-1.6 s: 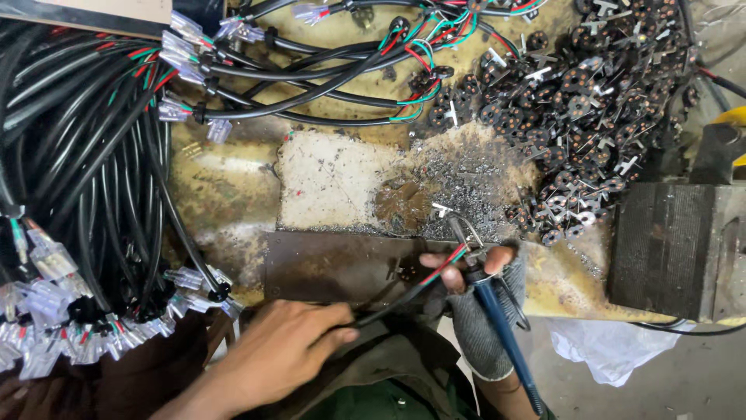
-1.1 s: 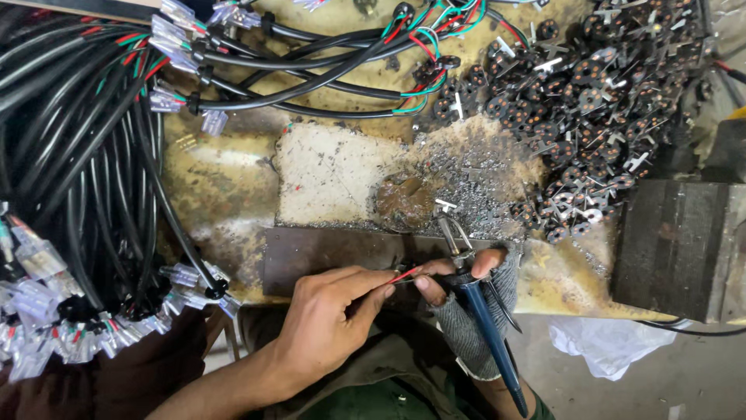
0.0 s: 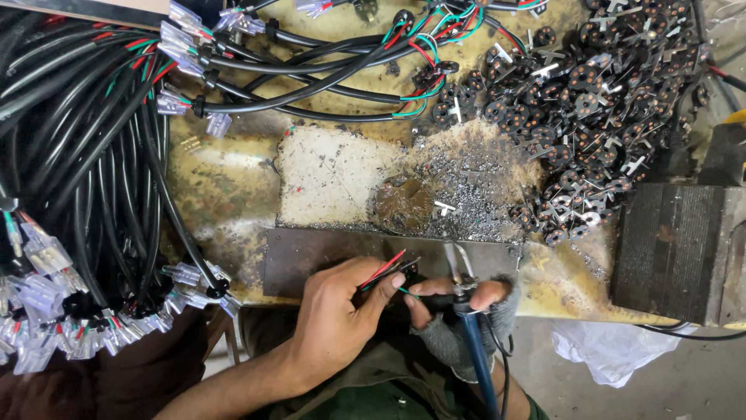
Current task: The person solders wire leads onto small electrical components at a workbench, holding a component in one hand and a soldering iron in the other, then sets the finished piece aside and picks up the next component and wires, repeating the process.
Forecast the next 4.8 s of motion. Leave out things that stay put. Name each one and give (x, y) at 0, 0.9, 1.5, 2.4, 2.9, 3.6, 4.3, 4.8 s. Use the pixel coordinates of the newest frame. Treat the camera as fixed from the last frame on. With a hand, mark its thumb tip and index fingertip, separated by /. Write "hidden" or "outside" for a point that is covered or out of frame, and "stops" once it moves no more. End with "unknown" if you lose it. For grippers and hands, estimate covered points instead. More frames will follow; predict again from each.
blue-handled soldering iron: (472, 329) (483, 313) (452, 312) (454, 358) (484, 356) (482, 354) (452, 318) (468, 317)
black cable with colored leads: (359, 293) (369, 293) (381, 246) (374, 283) (377, 280) (377, 282) (381, 284) (384, 287)
left hand: (400, 279)/(392, 274) (406, 280)/(402, 273) (402, 238)/(387, 240) (401, 281)/(387, 276) (403, 279)/(389, 272) (400, 280)/(386, 272) (404, 293)/(387, 276) (408, 285)/(390, 275)
right hand: (408, 298)/(457, 291) (426, 274)/(475, 270) (467, 270)/(449, 280) (436, 323)/(439, 328) (458, 322)/(466, 321) (471, 313)/(478, 311) (412, 293)/(445, 286) (420, 287)/(460, 285)

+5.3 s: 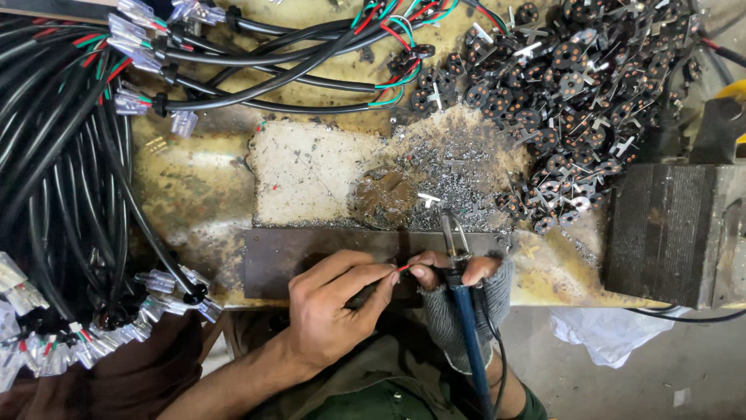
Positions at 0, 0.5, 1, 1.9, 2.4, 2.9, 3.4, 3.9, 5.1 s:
blue-handled soldering iron: (465, 310) (470, 302) (464, 307) (434, 308) (438, 349) (449, 354) (445, 357) (455, 346) (462, 339)
black cable with colored leads: (364, 292) (370, 256) (371, 266) (365, 276) (356, 280) stops
small round black switch component: hidden (392, 250) (402, 262) (378, 262) stops
left hand: (391, 274)/(386, 265) (381, 239)/(373, 240) (391, 245)/(379, 250) (370, 279)/(366, 269) (376, 269)/(363, 270) (374, 273)/(357, 271) stops
right hand: (416, 270)/(458, 272) (417, 263)/(462, 261) (407, 278)/(452, 269) (435, 266)/(415, 283) (425, 315)/(427, 317) (428, 312)/(425, 323) (434, 313)/(434, 324) (424, 316)/(436, 306) (429, 304)/(440, 300)

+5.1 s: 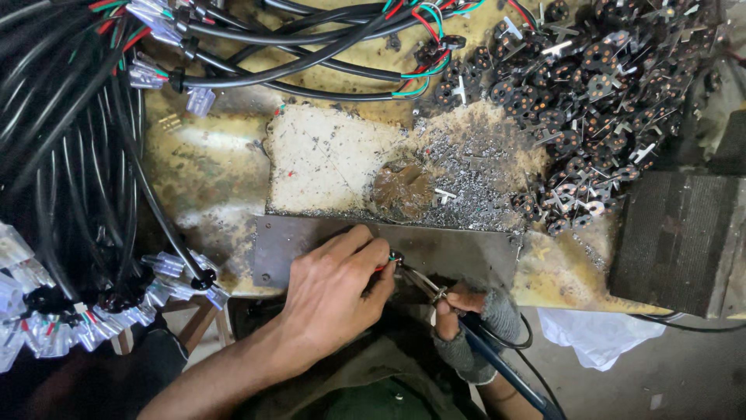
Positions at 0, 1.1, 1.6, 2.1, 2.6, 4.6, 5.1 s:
blue-handled soldering iron: (474, 338) (518, 185) (481, 298) (496, 291) (467, 299) (503, 306) (469, 306)
black cable with colored leads: (374, 275) (373, 275) (377, 277) (382, 275) (383, 276) (303, 62) (303, 62)
black cable with colored leads: (146, 192) (146, 192) (146, 192) (146, 192) (146, 192) (408, 297) (379, 294)
small round black switch component: (395, 259) (385, 268) (379, 268) (389, 261) (395, 258) hidden hidden
small round black switch component: hidden hidden hidden (445, 252) (414, 254) stops
left hand: (387, 270)/(375, 267) (381, 277)/(364, 276) (379, 277)/(361, 275) (385, 274)/(368, 269) (391, 269)/(378, 262) (348, 310)/(353, 293) (388, 302)/(379, 295)
right hand: (442, 302)/(454, 298) (545, 135)/(529, 132) (490, 238)/(466, 254) (433, 264)/(487, 243) (412, 262)/(449, 263) (470, 273)/(499, 260) (412, 280)/(460, 264)

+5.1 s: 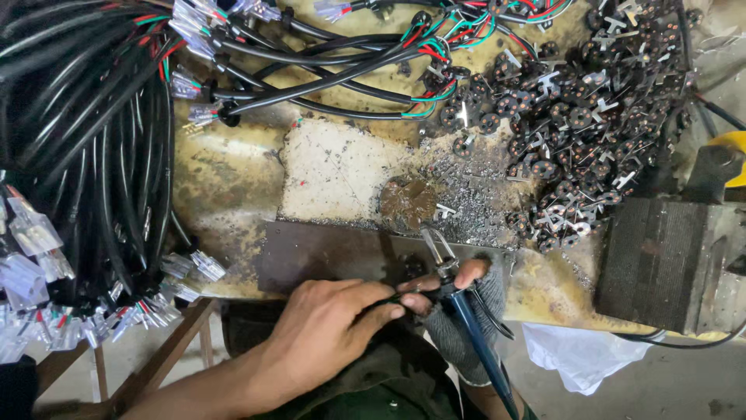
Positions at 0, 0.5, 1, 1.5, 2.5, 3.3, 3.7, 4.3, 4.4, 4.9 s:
blue-handled soldering iron: (466, 317) (468, 313) (469, 340) (474, 316) (486, 335) (485, 350) (481, 352) (484, 351) stops
black cable with colored leads: (379, 304) (374, 293) (363, 296) (368, 292) (380, 288) (386, 285) stops
left hand: (392, 309)/(384, 302) (377, 293)/(388, 270) (399, 285)/(395, 280) (403, 278)/(397, 268) (415, 276)/(410, 265) (419, 275)/(409, 268) stops
right hand: (412, 291)/(459, 277) (412, 283)/(461, 274) (412, 296)/(441, 289) (418, 279)/(464, 274) (453, 301)/(477, 287) (452, 321)/(466, 307) (455, 313)/(469, 301) (462, 308)/(475, 301) stops

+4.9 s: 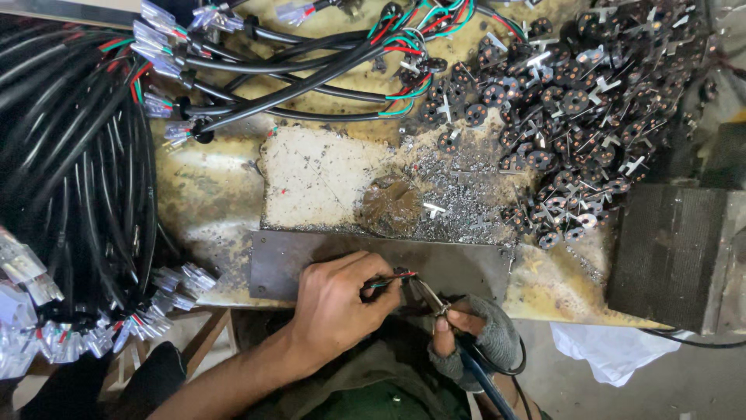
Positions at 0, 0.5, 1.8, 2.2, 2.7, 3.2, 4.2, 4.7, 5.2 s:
blue-handled soldering iron: (469, 359) (463, 362) (464, 359) (463, 362) (452, 365) (454, 365) (453, 368) (466, 363) (455, 369)
left hand: (397, 282)/(384, 278) (394, 286)/(381, 283) (392, 290)/(377, 287) (390, 293)/(378, 288) (387, 289)/(374, 284) stops
right hand: (444, 315)/(455, 306) (438, 319)/(451, 309) (443, 318)/(458, 314) (441, 320)/(455, 315) (432, 323)/(446, 315) (435, 313)/(441, 305) (432, 322)/(440, 315) (438, 323)/(439, 325) (434, 319)/(436, 322)

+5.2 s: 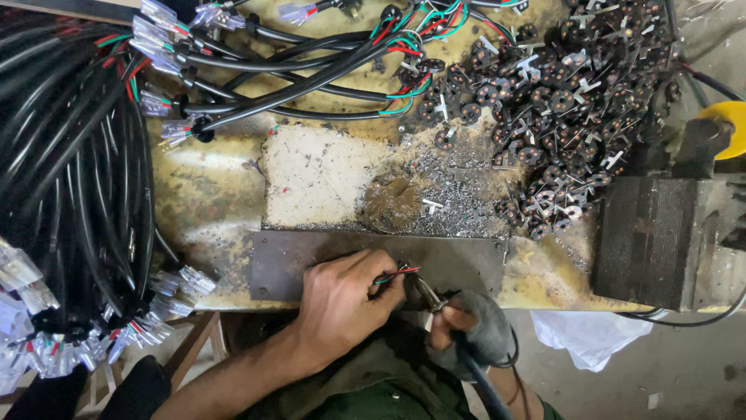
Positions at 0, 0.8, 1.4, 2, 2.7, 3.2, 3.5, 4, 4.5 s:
blue-handled soldering iron: (466, 356) (473, 349) (449, 355) (444, 350) (470, 332) (470, 320) (475, 314) (486, 311) (483, 310)
black cable with colored leads: (380, 281) (380, 280) (379, 280) (380, 278) (378, 288) (370, 293) (371, 298) (378, 306) (380, 248)
small round black switch component: (404, 267) (404, 267) (404, 267) (404, 267) (404, 267) (402, 263) (403, 264) (411, 271) (396, 238)
left hand: (400, 278)/(387, 275) (401, 278)/(388, 273) (397, 277)/(386, 273) (400, 275)/(388, 270) (396, 284)/(388, 273) (406, 279)/(401, 269) (404, 288)/(397, 279) (412, 291)/(413, 283) (391, 226)/(378, 237)
right hand: (442, 309)/(444, 312) (448, 307)/(451, 310) (424, 312)/(428, 305) (422, 321)/(417, 305) (414, 298)/(458, 295) (418, 282)/(458, 278) (419, 281)/(463, 275) (426, 279)/(474, 269) (423, 278)/(462, 272)

